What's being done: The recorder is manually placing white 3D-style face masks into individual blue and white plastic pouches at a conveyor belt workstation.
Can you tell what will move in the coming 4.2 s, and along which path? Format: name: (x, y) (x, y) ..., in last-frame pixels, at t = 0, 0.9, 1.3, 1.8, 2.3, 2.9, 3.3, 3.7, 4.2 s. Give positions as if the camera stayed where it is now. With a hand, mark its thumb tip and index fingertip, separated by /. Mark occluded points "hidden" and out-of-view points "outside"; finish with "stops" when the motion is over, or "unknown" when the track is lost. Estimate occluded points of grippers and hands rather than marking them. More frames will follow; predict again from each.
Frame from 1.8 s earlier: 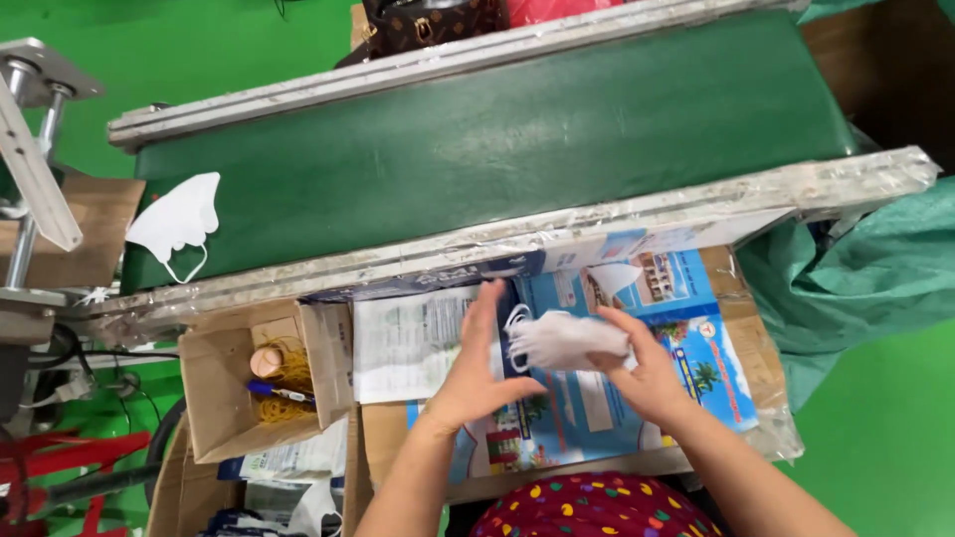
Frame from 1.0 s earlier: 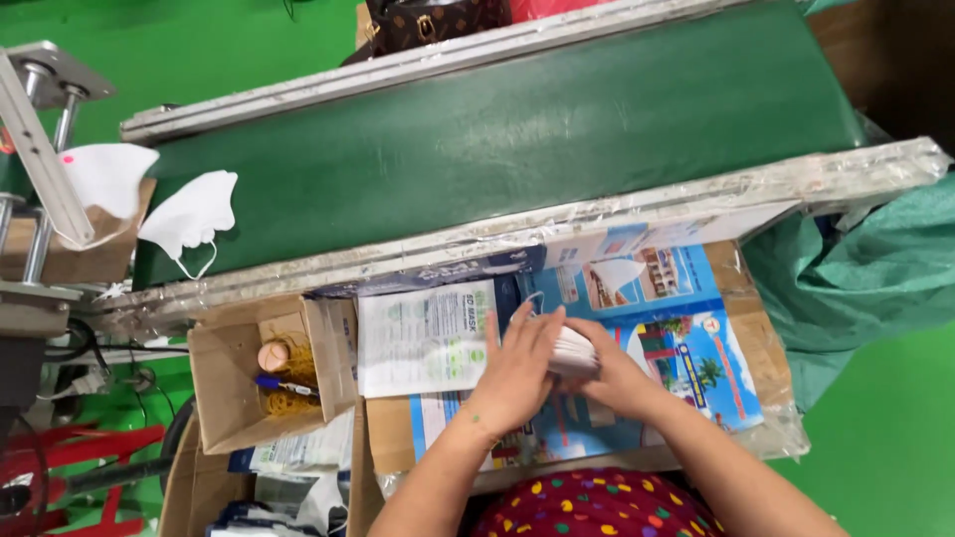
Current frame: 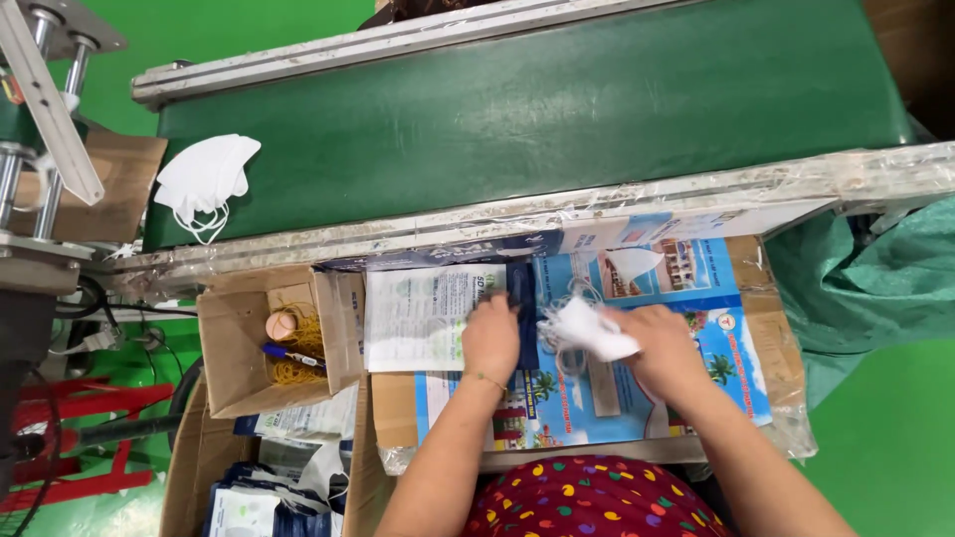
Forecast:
blue and white plastic pouch: (448, 316) (542, 338) (545, 353) (549, 401) (695, 184) hidden hidden hidden hidden
stack of white face masks: (206, 175) (206, 175) (206, 175) (206, 175) (206, 175) (206, 175) (206, 175) (269, 142) (499, 288)
left hand: (507, 311)/(503, 296) (529, 325)/(511, 292) (517, 315)/(512, 315) (555, 358)/(555, 352) (474, 317)/(467, 298) (534, 335)/(529, 303) (424, 258)/(401, 233) (307, 169)/(254, 136) (480, 309)/(487, 283)
right hand: (618, 344)/(610, 306) (570, 361)/(559, 354) (569, 386)/(559, 335) (572, 360)/(564, 349) (716, 233)/(689, 213) (568, 322)/(567, 308) (573, 320)/(573, 312) (575, 318)/(577, 310) (612, 297)/(565, 273)

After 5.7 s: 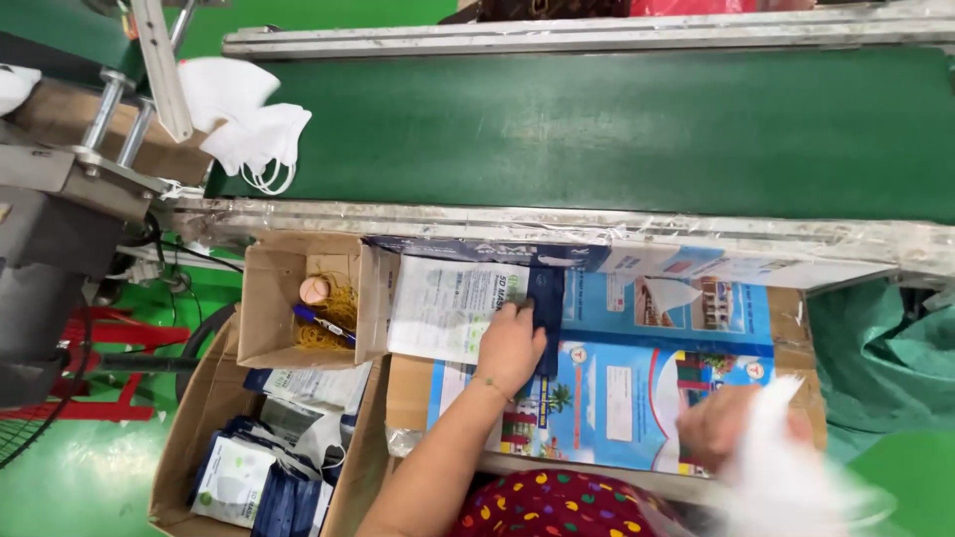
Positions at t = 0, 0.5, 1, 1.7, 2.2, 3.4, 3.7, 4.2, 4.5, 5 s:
stack of white face masks: (776, 470) (602, 367) (616, 339) hidden hidden hidden hidden hidden hidden hidden
blue and white plastic pouch: (472, 313) (460, 312) (548, 317) (555, 373) (573, 408) hidden hidden hidden hidden hidden
stack of white face masks: (260, 139) (260, 139) (260, 139) (260, 139) (260, 139) (260, 139) (260, 139) (326, 134) (397, 198) (616, 317)
left hand: (541, 332)/(530, 301) (528, 305)/(515, 308) (570, 366)/(560, 364) (546, 327)/(542, 326) (578, 385)/(573, 378) (534, 356)/(513, 323) (502, 300)/(487, 276) (348, 155)/(331, 140) (398, 229)/(398, 224) (581, 338)/(565, 275)
right hand: (674, 392)/(660, 387) (622, 392)/(608, 367) (595, 342)/(611, 336) (582, 396)/(580, 369) (593, 382)/(588, 367) (609, 294)/(611, 290) (601, 307)/(604, 304) (593, 332)/(596, 329) (584, 386)/(585, 379) (635, 342)/(636, 320)

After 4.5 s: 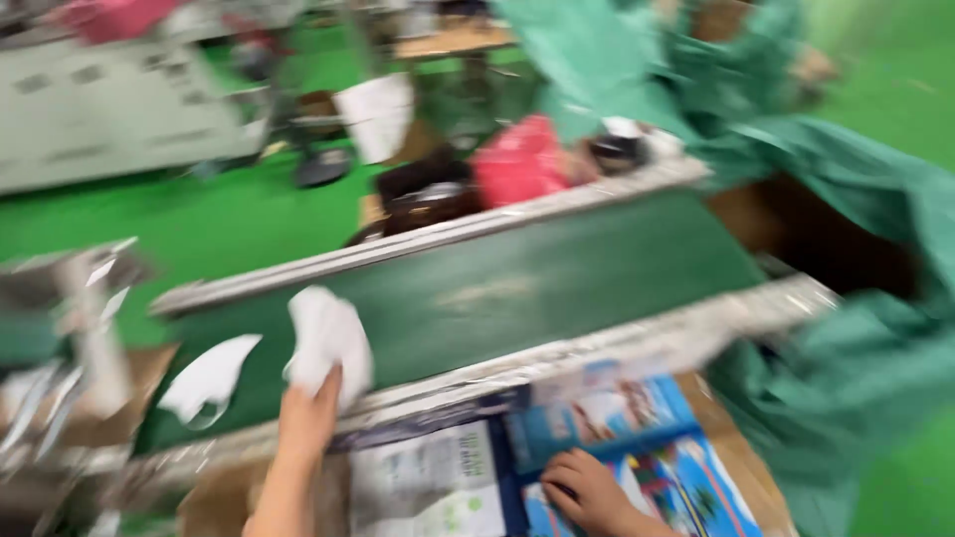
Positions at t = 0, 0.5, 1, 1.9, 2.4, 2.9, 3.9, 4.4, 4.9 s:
stack of white face masks: (328, 343) (550, 409) (564, 446) (763, 500) (572, 431) (556, 491) hidden hidden hidden
blue and white plastic pouch: (436, 485) (436, 485) (436, 485) (436, 485) (429, 438) (441, 438) (537, 487) (505, 472) (516, 507)
left hand: (334, 372)/(335, 366) (525, 437)/(497, 380) (536, 467)/(539, 441) (509, 445)/(486, 412) (501, 442)/(485, 415) (507, 449)/(496, 454) (531, 470)/(530, 468) (483, 442)/(482, 441) (516, 478)/(511, 476)
right hand: (550, 485)/(549, 478) (578, 427)/(574, 405) (560, 491)/(573, 402) (634, 443)/(622, 440) (599, 455)/(569, 425) (557, 504)/(549, 458) (563, 517)/(554, 498) (547, 500)/(547, 496) (554, 493)/(552, 480)

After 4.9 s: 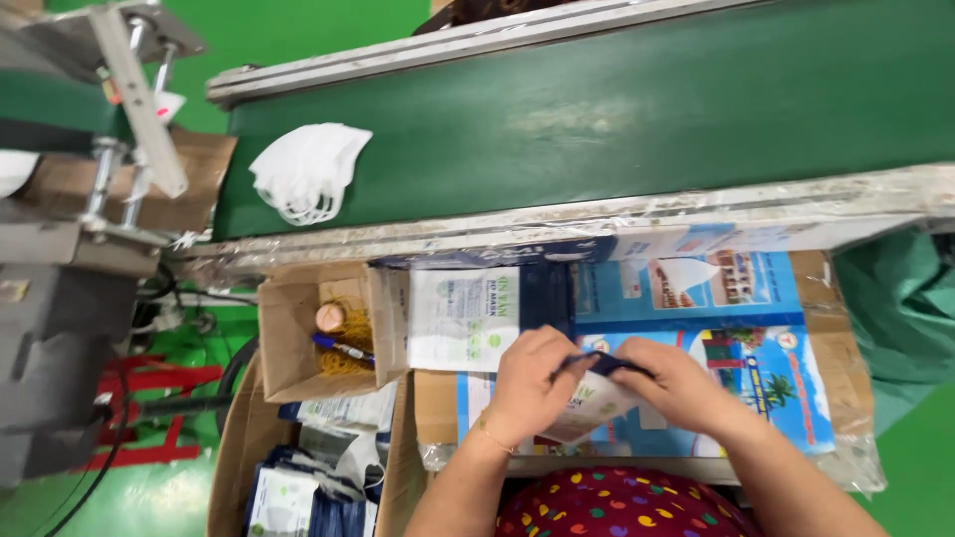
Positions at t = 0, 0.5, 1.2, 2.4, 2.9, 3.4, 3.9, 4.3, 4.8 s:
blue and white plastic pouch: (588, 394) (827, 58) stops
stack of white face masks: (309, 166) (338, 161) (601, 289) (616, 336) (611, 343) (603, 377) hidden hidden hidden
blue and white plastic pouch: (483, 318) (483, 318) (483, 318) (471, 322) (540, 309) (576, 380) (576, 373) (585, 403) (571, 365)
left hand: (584, 363)/(579, 360) (400, 189)/(343, 131) (567, 324)/(559, 276) (514, 316)/(505, 308) (566, 352)/(558, 353) (569, 338)/(573, 338) (555, 322)/(550, 330) (581, 366)/(580, 353) (556, 344)/(543, 348)
right hand: (618, 379)/(617, 367) (633, 336)/(631, 324) (623, 320)/(625, 297) (643, 345)/(635, 316) (601, 339)/(607, 328) (603, 381)/(588, 352) (600, 390)/(590, 363) (606, 363)/(596, 350) (604, 368)/(619, 365)

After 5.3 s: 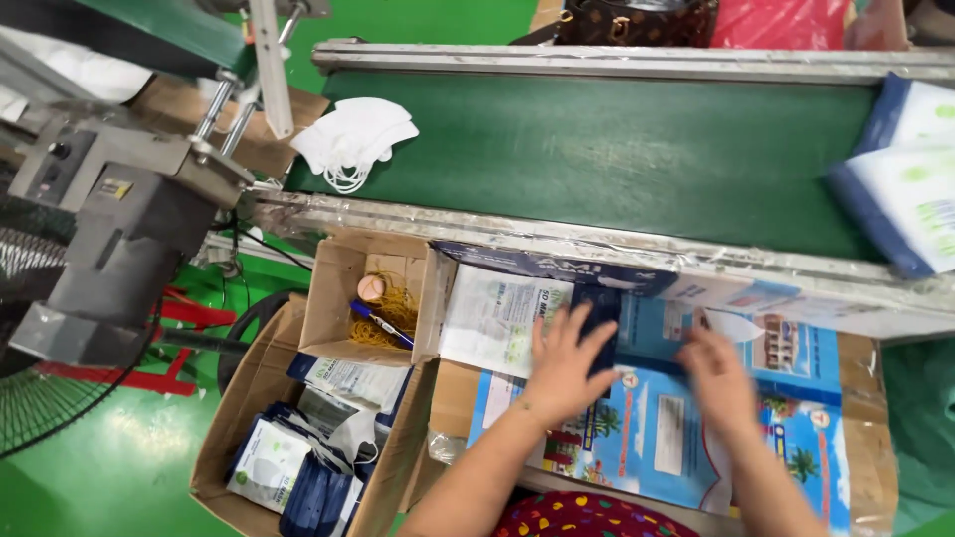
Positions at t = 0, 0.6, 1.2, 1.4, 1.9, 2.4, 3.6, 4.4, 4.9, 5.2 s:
stack of white face masks: (354, 137) (354, 137) (431, 132) (491, 149) (651, 357) (662, 377) (598, 394) hidden hidden hidden
blue and white plastic pouch: (525, 324) (525, 324) (525, 324) (525, 324) (525, 324) (525, 324) (569, 329) (613, 403) stops
left hand: (617, 377)/(610, 327) (561, 332)/(559, 315) (425, 162)/(429, 136) (484, 178)/(479, 157) (614, 366)/(609, 285) (625, 384)/(649, 345) (598, 380)/(589, 367) (618, 382)/(621, 382) (616, 389)/(611, 382) (608, 376)/(603, 373)
right hand: (688, 351)/(688, 334) (643, 373)/(644, 362) (649, 372)/(650, 363) (651, 368)/(651, 361) (658, 386)/(680, 344) (634, 393)/(642, 360) (610, 397)/(616, 380) (619, 430)/(615, 431) (630, 399)/(621, 382) (633, 402)/(638, 401)

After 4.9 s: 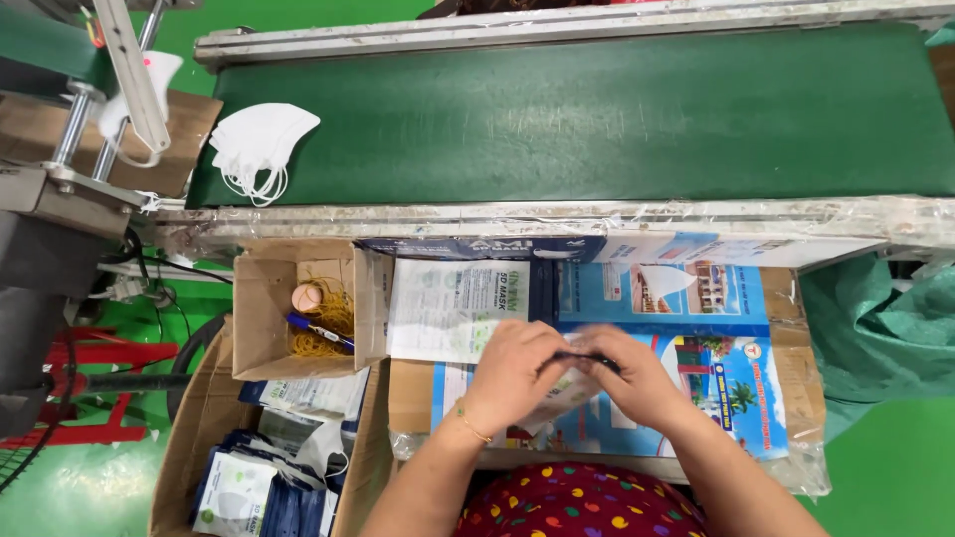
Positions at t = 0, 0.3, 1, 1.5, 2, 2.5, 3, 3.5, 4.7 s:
blue and white plastic pouch: (564, 391) (562, 389) (808, 177) (852, 114) hidden hidden hidden hidden hidden
left hand: (570, 362)/(564, 355) (559, 351)/(554, 348) (494, 307)/(478, 280) (500, 329)/(492, 292) (499, 340)/(485, 295) (494, 338)/(495, 301) (468, 328)/(529, 315) (466, 330)/(534, 319) (451, 328)/(538, 318)
right hand: (588, 367)/(577, 351) (592, 368)/(597, 365) (735, 288)/(705, 281) (594, 352)/(594, 342) (596, 350)/(596, 341) (597, 344)/(599, 339) (596, 351)/(596, 336) (597, 358)/(597, 347) (599, 368)/(599, 354)

